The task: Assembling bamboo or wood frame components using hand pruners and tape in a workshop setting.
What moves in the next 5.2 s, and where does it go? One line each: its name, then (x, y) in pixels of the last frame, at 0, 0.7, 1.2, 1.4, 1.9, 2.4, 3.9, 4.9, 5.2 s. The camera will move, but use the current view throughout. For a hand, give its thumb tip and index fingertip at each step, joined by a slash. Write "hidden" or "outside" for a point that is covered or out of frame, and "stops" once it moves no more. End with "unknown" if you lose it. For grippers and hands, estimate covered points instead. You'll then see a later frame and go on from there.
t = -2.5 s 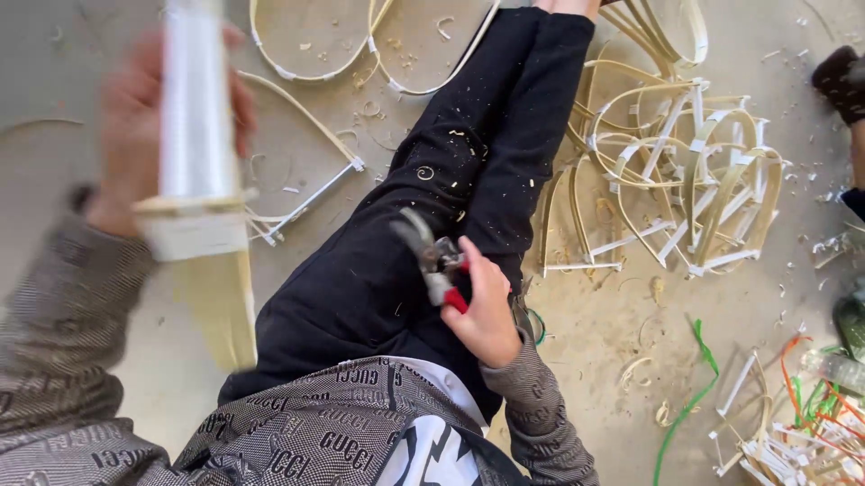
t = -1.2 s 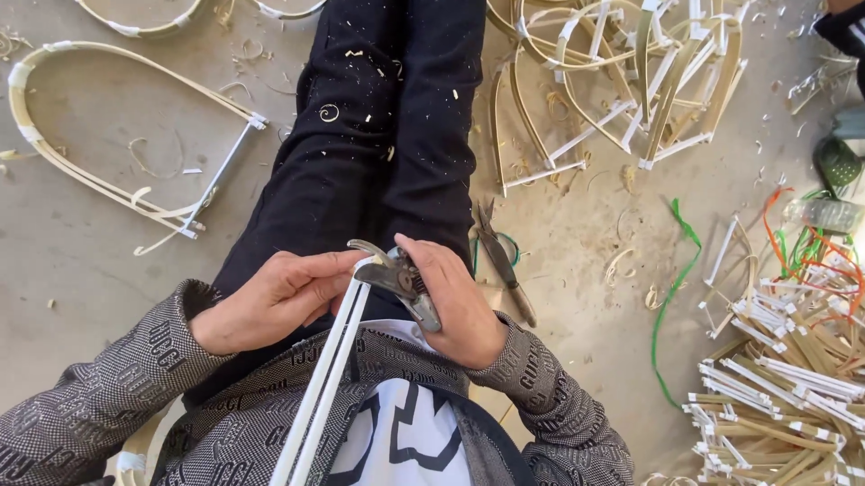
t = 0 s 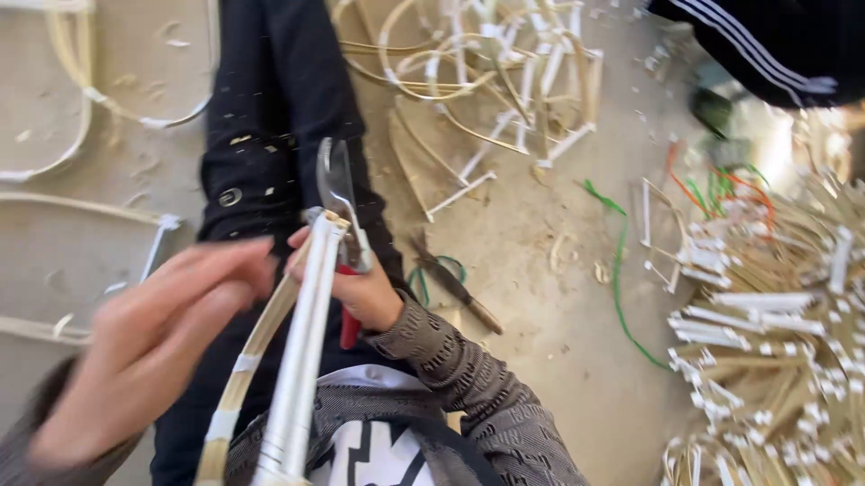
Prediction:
red-handled pruning shears: (346, 236) (346, 292) (340, 309) (340, 285) (282, 299) (282, 299) (378, 255) (319, 268) (340, 268)
U-shaped bamboo frame with white crossbar: (277, 358) (269, 431) (272, 448) (266, 453) (199, 257) (329, 265) (470, 129) stops
U-shaped bamboo frame with white crossbar: (74, 270) (74, 270) (74, 270) (74, 270) (74, 270) (74, 270) (203, 462) (274, 441) (225, 457)
left hand: (233, 310)/(263, 270) (278, 300)/(304, 275) (287, 327)/(311, 300) (272, 321)/(295, 294) (12, 221)/(34, 180) (241, 316)/(236, 217) (201, 303)/(215, 270) (245, 328)/(258, 282) (267, 303)/(278, 276)
right hand: (300, 276)/(294, 245) (352, 311)/(339, 253) (341, 317)/(327, 273) (345, 295)/(344, 269) (334, 328)/(323, 271) (351, 278)/(340, 255) (370, 259)/(366, 212) (287, 308)/(277, 262) (324, 310)/(316, 251)

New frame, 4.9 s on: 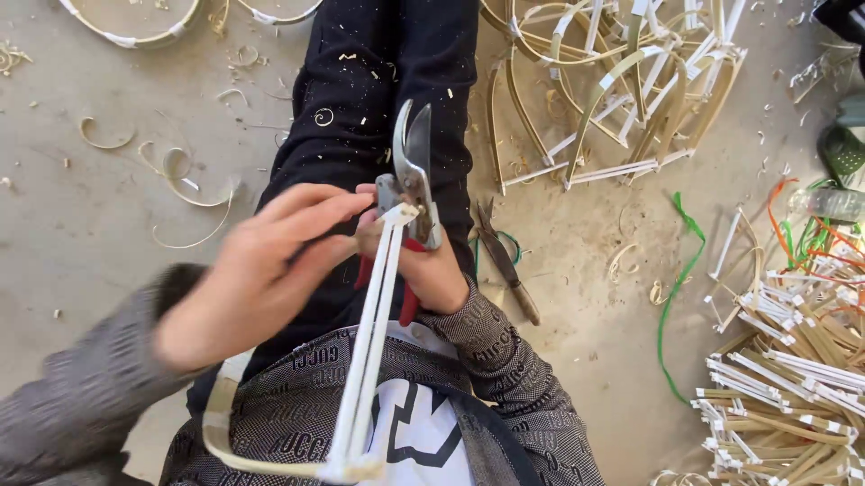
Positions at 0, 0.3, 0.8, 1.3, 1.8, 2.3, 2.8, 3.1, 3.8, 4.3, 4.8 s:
red-handled pruning shears: (412, 209) (433, 217) (397, 250) (393, 267) (391, 262) (338, 245) (401, 269) stops
U-shaped bamboo frame with white crossbar: (324, 364) (275, 365) (314, 379) (285, 392) (296, 399) (71, 245) (354, 134) (440, 139) (450, 183) (459, 183) (468, 219)
left hand: (344, 253)/(369, 209) (359, 231)/(378, 207) (340, 251)/(360, 228) (344, 267)/(367, 243) (342, 274)/(365, 250) (115, 97)/(132, 73) (157, 96)/(170, 64) (328, 247)/(359, 197) (389, 255)/(411, 234) (416, 261)/(404, 251) (433, 280)/(454, 232)
right hand: (369, 240)/(367, 190) (405, 254)/(415, 191) (426, 268)/(415, 205) (405, 305)/(402, 226) (400, 280)/(395, 237) (371, 307)/(375, 216) (417, 229)/(418, 196) (454, 200)/(447, 171) (475, 249)/(493, 216) (451, 260)/(466, 250) (459, 266)/(488, 232)

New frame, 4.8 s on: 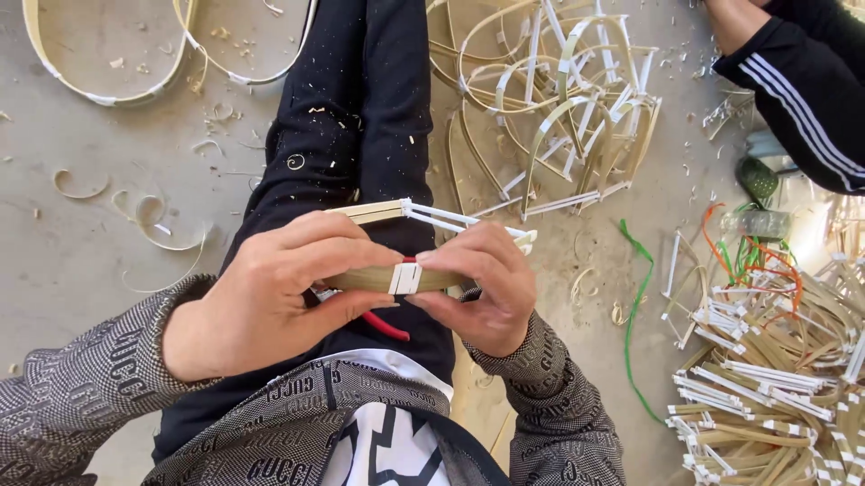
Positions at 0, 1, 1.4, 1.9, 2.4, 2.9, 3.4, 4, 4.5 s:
U-shaped bamboo frame with white crossbar: (412, 246) (422, 162) (433, 103) (447, 179) (378, 104) (469, 266) (487, 308) (481, 322) (453, 327)
left hand: (382, 302)/(395, 255) (196, 85)/(260, 70) (292, 151)/(318, 136) (359, 229)/(319, 136) (235, 113)/(235, 48) (359, 209)/(387, 188) (361, 226)/(387, 224) (359, 224)/(383, 253) (363, 227)/(382, 234)
right hand: (410, 290)/(429, 255) (530, 250)/(548, 208) (472, 207)/(446, 195) (503, 183)/(472, 194) (663, 247)/(641, 216) (416, 185)/(417, 154) (421, 198)/(414, 185) (425, 209)/(418, 195) (417, 219)/(412, 206)

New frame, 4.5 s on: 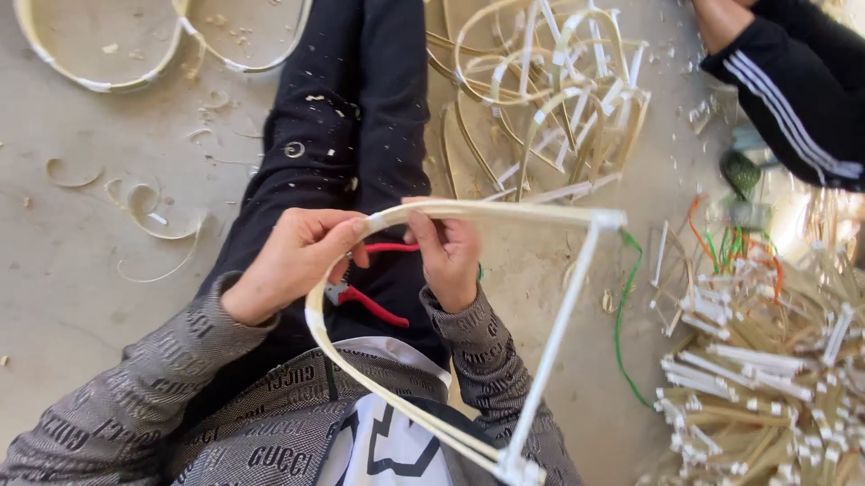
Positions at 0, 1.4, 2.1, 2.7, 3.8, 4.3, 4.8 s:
U-shaped bamboo frame with white crossbar: (453, 324) (382, 64) (378, 259) (236, 273) (373, 268) (361, 262) (352, 250)
left hand: (360, 224)/(379, 231) (347, 206)/(359, 184) (360, 201)/(373, 182) (353, 209)/(371, 198) (336, 203)/(345, 194) (331, 204)/(344, 186) (323, 199)/(332, 181)
right hand: (415, 215)/(410, 201) (423, 223)/(402, 203) (381, 168)/(385, 149) (386, 209)/(401, 155) (336, 211)/(350, 208) (341, 217)/(350, 216) (360, 217)/(381, 207)

